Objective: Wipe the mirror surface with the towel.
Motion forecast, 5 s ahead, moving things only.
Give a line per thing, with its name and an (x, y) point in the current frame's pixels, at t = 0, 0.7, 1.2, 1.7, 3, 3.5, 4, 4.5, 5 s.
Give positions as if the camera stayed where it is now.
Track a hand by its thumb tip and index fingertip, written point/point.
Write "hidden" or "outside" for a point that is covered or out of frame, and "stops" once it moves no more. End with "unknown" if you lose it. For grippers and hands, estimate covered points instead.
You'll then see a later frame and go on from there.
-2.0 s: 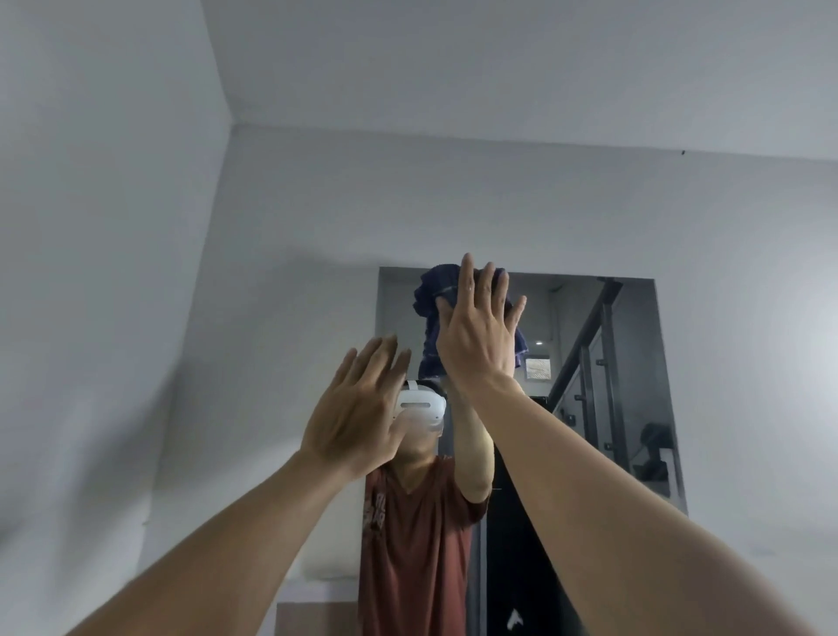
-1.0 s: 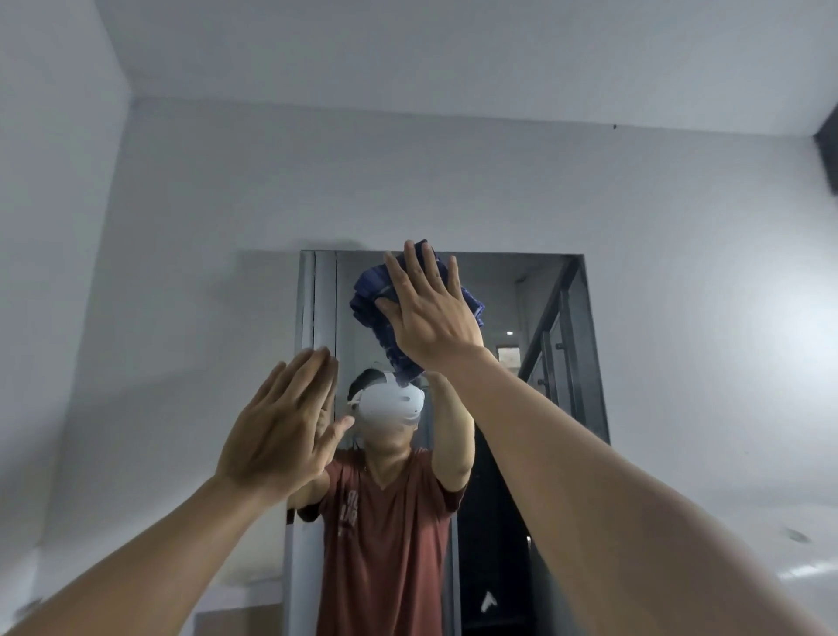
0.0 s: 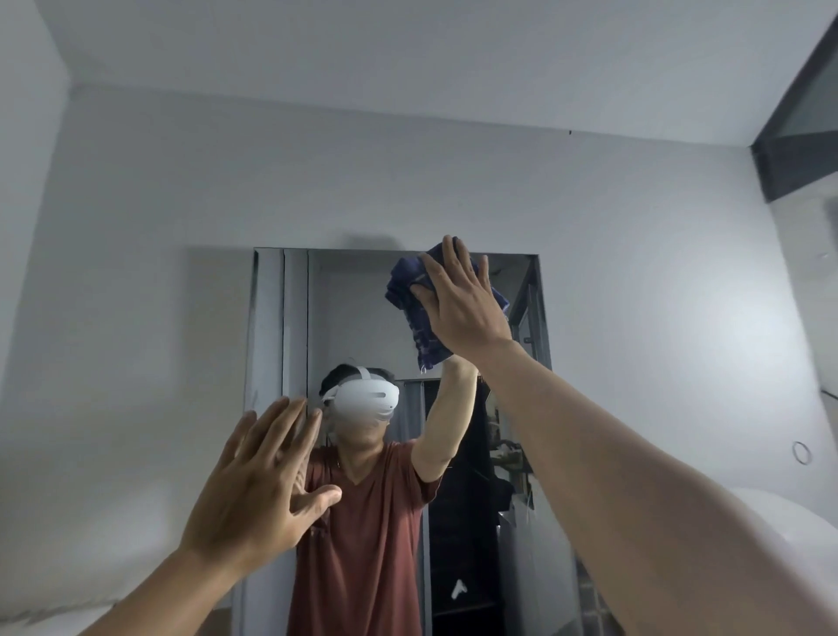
blue plaid towel: (443, 302) (512, 351) (478, 367) (328, 340) (405, 411) (488, 401) (508, 477) (434, 499) (296, 527)
left hand: (336, 498)/(311, 415) (336, 488)/(307, 438) (306, 604)/(292, 512) (301, 607)/(290, 531) outside/(289, 566) outside/(288, 560) outside/(286, 564) outside outside
right hand: (422, 283)/(428, 252) (499, 331)/(510, 316) (452, 355)/(480, 316) (294, 340)/(322, 294) (382, 416)/(382, 367) (471, 395)/(481, 353) (494, 470)/(516, 430) (407, 499)/(431, 448) (269, 554)/(260, 504)

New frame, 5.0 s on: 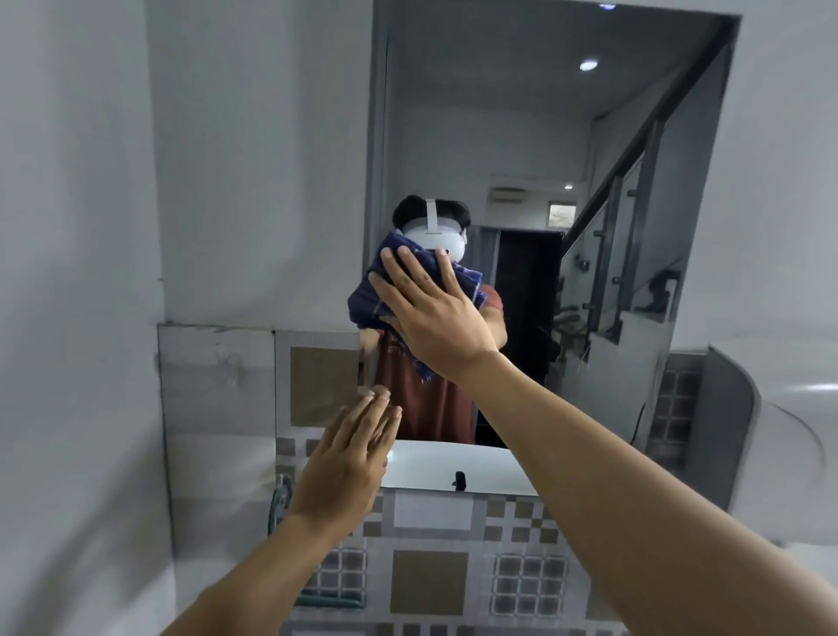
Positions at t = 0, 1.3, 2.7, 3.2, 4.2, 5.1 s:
blue plaid towel: (412, 296) (563, 339) (489, 389) (407, 416) (599, 444) (441, 463)
left hand: (375, 461)/(388, 408) (402, 419)/(401, 377) (394, 324)/(400, 261) (393, 321)/(402, 261) (397, 367)/(402, 309) (396, 364)/(401, 310)
right hand: (392, 311)/(381, 273) (543, 345)/(548, 306) (460, 405)/(470, 363) (391, 441)/(369, 403) (586, 447)/(613, 406) (431, 494)/(405, 459)

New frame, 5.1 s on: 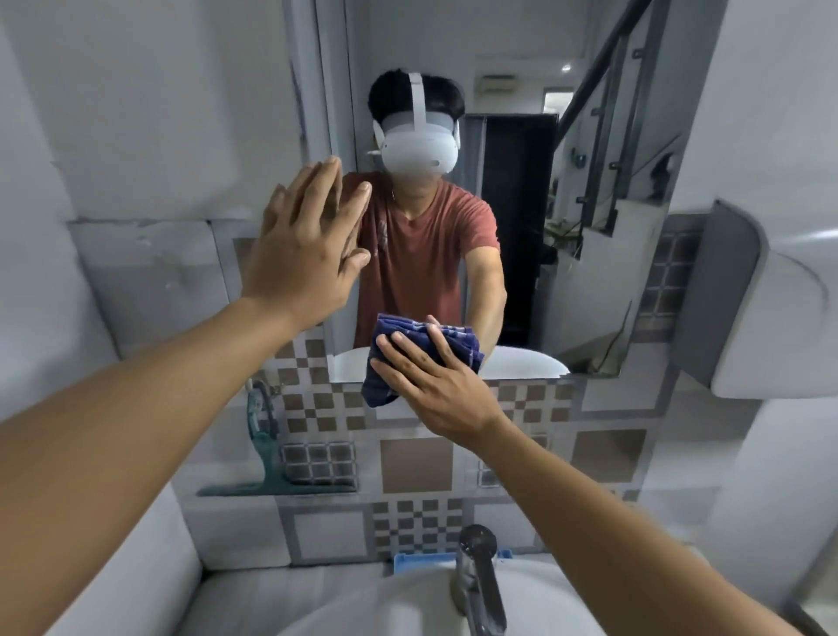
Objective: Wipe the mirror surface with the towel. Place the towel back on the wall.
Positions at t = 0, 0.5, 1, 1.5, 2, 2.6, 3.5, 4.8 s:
blue plaid towel: (419, 354) (362, 390) (455, 360) (550, 365) (570, 371) (418, 361) (362, 403) (141, 255)
left hand: (357, 249)/(355, 181) (359, 249)/(357, 181) (362, 249)/(359, 181) (361, 250)/(359, 179) (359, 248)/(356, 180) (359, 249)/(355, 183) (344, 368)/(361, 345) (74, 207)/(86, 221)
right hand: (409, 385)/(380, 353) (351, 416)/(335, 403) (452, 390)/(425, 363) (544, 366)/(564, 334) (569, 359)/(591, 339) (404, 393)/(380, 366) (387, 380)/(362, 350) (176, 211)/(151, 190)

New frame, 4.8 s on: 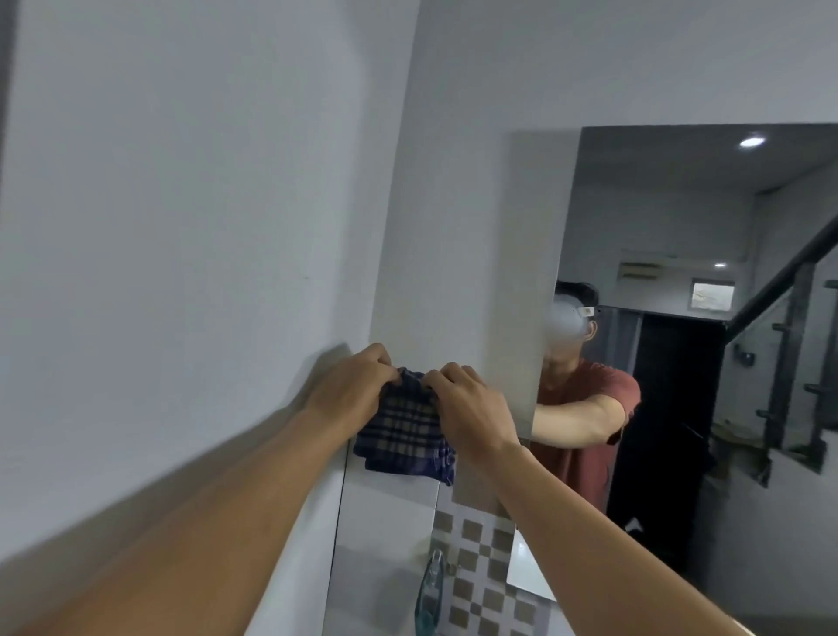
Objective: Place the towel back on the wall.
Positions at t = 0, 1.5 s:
left hand: (379, 386)/(387, 399) (389, 420)/(405, 396)
right hand: (436, 399)/(425, 382) (426, 428)/(419, 406)

